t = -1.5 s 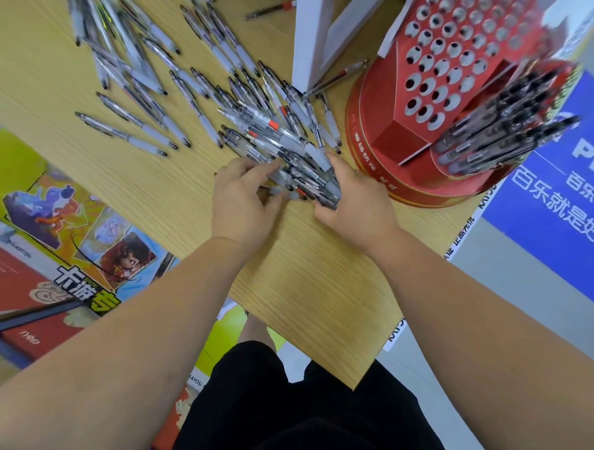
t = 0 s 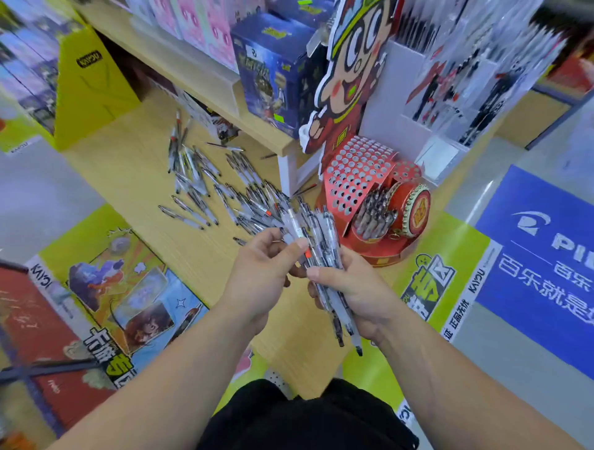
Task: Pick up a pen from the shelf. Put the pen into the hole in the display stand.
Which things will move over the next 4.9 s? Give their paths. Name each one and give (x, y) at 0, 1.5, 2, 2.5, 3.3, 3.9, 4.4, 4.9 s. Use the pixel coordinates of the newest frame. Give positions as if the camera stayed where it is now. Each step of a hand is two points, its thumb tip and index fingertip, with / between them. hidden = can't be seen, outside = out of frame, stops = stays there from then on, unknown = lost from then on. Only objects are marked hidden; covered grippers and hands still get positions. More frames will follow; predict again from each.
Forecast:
bundle of grey gel pens: (327, 269) outside outside (549, 50) (554, 5) (538, 11) stops
clear pen with gold top: (300, 239) outside (560, 63) (521, 30) outside outside outside hidden
left hand: (303, 238)/(293, 238) outside (561, 43)/(550, 41) (510, 9)/(498, 2) outside outside outside outside
right hand: (303, 275)/(302, 253) outside (583, 83)/(573, 71) (531, 49)/(517, 45) outside outside/(493, 12) outside/(492, 9) outside/(492, 17)

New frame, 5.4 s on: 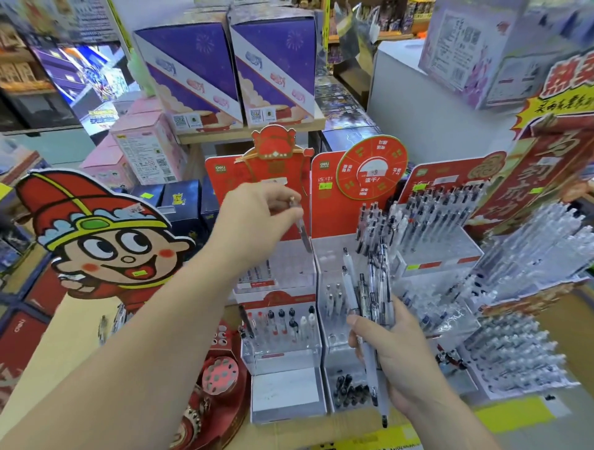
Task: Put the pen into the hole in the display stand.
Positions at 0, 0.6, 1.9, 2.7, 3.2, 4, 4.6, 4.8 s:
bundle of grey gel pens: (374, 325) (360, 323) (280, 346) (143, 378) (137, 364) (160, 376) (185, 380) (181, 379)
clear pen with gold top: (302, 228) (260, 250) hidden hidden hidden hidden hidden hidden
gel pen with grey grip: hidden hidden (241, 324) (74, 342) (82, 378) (79, 349) (88, 384) (88, 389)
left hand: (301, 208)/(300, 196) (260, 227)/(262, 218) (245, 329)/(242, 343) (71, 333)/(52, 329) (65, 384)/(83, 366) (89, 326)/(93, 335) (91, 366)/(92, 363) (93, 382)/(96, 370)
right hand: (351, 321)/(365, 287) (333, 315)/(351, 287) (251, 350)/(258, 329) (124, 370)/(137, 353) (120, 357)/(131, 333) (143, 366)/(148, 354) (161, 377)/(170, 364) (160, 377)/(166, 368)

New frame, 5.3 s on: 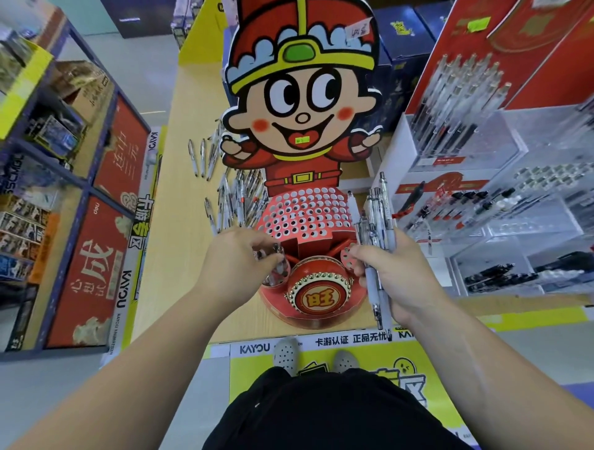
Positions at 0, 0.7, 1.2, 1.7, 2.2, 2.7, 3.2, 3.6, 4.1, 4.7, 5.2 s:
bundle of grey gel pens: (377, 254) (378, 265) (378, 262) (402, 259) (417, 238) (399, 224) (389, 245) (383, 250) (382, 256) (380, 261) (384, 261)
gel pen with grey grip: hidden hidden (351, 226) (353, 222) (348, 234) (330, 262) (276, 235) (269, 253) (264, 262) (269, 265) (268, 267)
left hand: (279, 251)/(278, 243) (279, 273)/(278, 260) (331, 216)/(333, 226) (343, 204)/(352, 216) (328, 231)/(315, 229) (351, 244)/(356, 247) (273, 222)/(279, 209) (266, 242)/(269, 231) (268, 262)/(264, 253) (273, 264)/(271, 251) (274, 272)/(271, 258)
right hand: (350, 251)/(355, 241) (352, 261)/(359, 250) (353, 262)/(356, 247) (374, 258)/(371, 242) (385, 228)/(394, 214) (366, 224)/(375, 199) (359, 244)/(366, 224) (355, 250)/(361, 235) (353, 256)/(360, 239) (352, 259)/(360, 243) (356, 261)/(362, 242)

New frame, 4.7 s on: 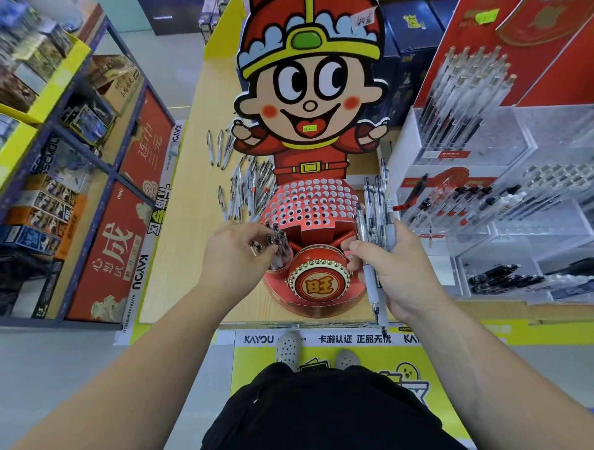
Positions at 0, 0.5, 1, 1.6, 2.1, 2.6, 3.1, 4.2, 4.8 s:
bundle of grey gel pens: (375, 247) (380, 248) (381, 249) (371, 249) (370, 240) (410, 230) (457, 233) (482, 234) (486, 236)
gel pen with grey grip: hidden hidden hidden hidden (351, 227) (384, 207) (351, 206) (364, 217) (363, 221)
left hand: (274, 246)/(273, 234) (275, 255)/(273, 241) (273, 256)/(270, 246) (293, 234)/(281, 226) (351, 212)/(346, 221) (377, 188)/(390, 185) (347, 181)/(347, 181) (364, 207)/(366, 199) (366, 212)/(369, 204)
right hand: (348, 244)/(356, 228) (352, 246)/(360, 229) (353, 248)/(361, 230) (345, 246)/(351, 229) (341, 237)/(345, 214) (389, 219)/(386, 212) (432, 230)/(432, 220) (457, 224)/(453, 209) (470, 225)/(455, 212)

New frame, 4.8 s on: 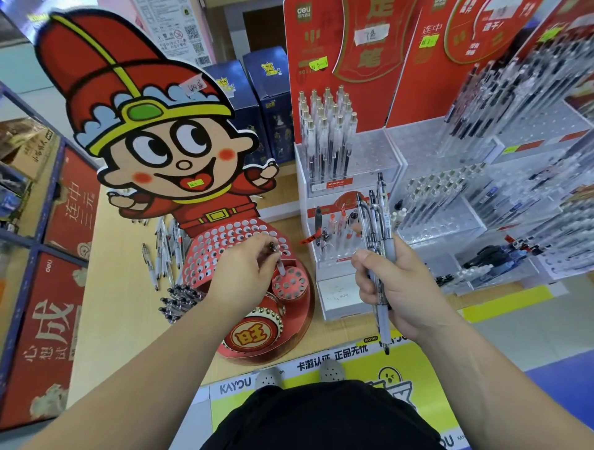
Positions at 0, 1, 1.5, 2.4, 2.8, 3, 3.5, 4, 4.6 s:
bundle of grey gel pens: (378, 258) (382, 265) (378, 264) (361, 269) (364, 269) (373, 267) (374, 272) (376, 271) (360, 269)
gel pen with grey grip: hidden hidden hidden (323, 242) (314, 248) (267, 232) (266, 266) (272, 268) hidden
left hand: (275, 252)/(277, 243) (280, 253)/(278, 247) (279, 257)/(280, 253) (313, 218)/(318, 220) (293, 221)/(297, 223) (244, 209)/(248, 206) (263, 253)/(261, 245) (275, 266)/(278, 262) (313, 245)/(307, 252)
right hand: (357, 254)/(351, 237) (359, 261)/(356, 250) (355, 261)/(361, 260) (334, 267)/(330, 252) (339, 263)/(335, 257) (349, 259)/(348, 257) (350, 265)/(347, 257) (352, 266)/(351, 260) (335, 269)/(331, 258)

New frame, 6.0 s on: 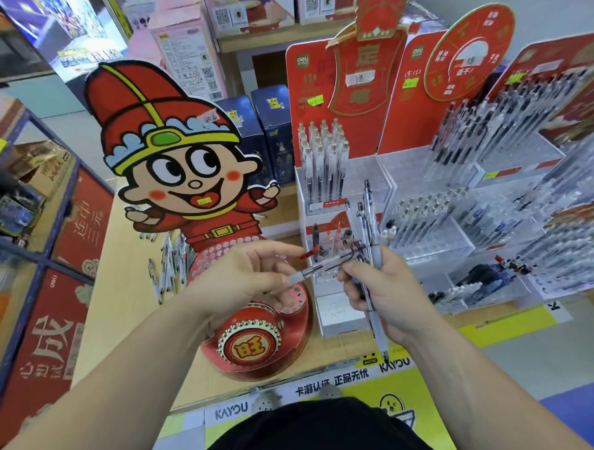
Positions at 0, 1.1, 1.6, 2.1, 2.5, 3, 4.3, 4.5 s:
bundle of grey gel pens: (372, 267) (362, 272) (357, 276) (357, 278) (357, 277) (358, 282) (356, 279) (371, 266)
gel pen with grey grip: (320, 266) (284, 243) (273, 264) (264, 283) (265, 283) (266, 287) hidden hidden
left hand: (288, 284)/(301, 257) (276, 245)/(294, 243) (265, 255)/(270, 254) (261, 279)/(258, 274) (264, 281)/(263, 277) (268, 287)/(266, 282) (283, 234)/(290, 238) (274, 235)/(278, 239)
right hand: (344, 266)/(351, 267) (336, 267)/(345, 268) (334, 274)/(342, 274) (334, 279)/(341, 276) (334, 278)/(342, 277) (334, 281)/(342, 280) (331, 277)/(332, 263) (342, 261)/(344, 254)

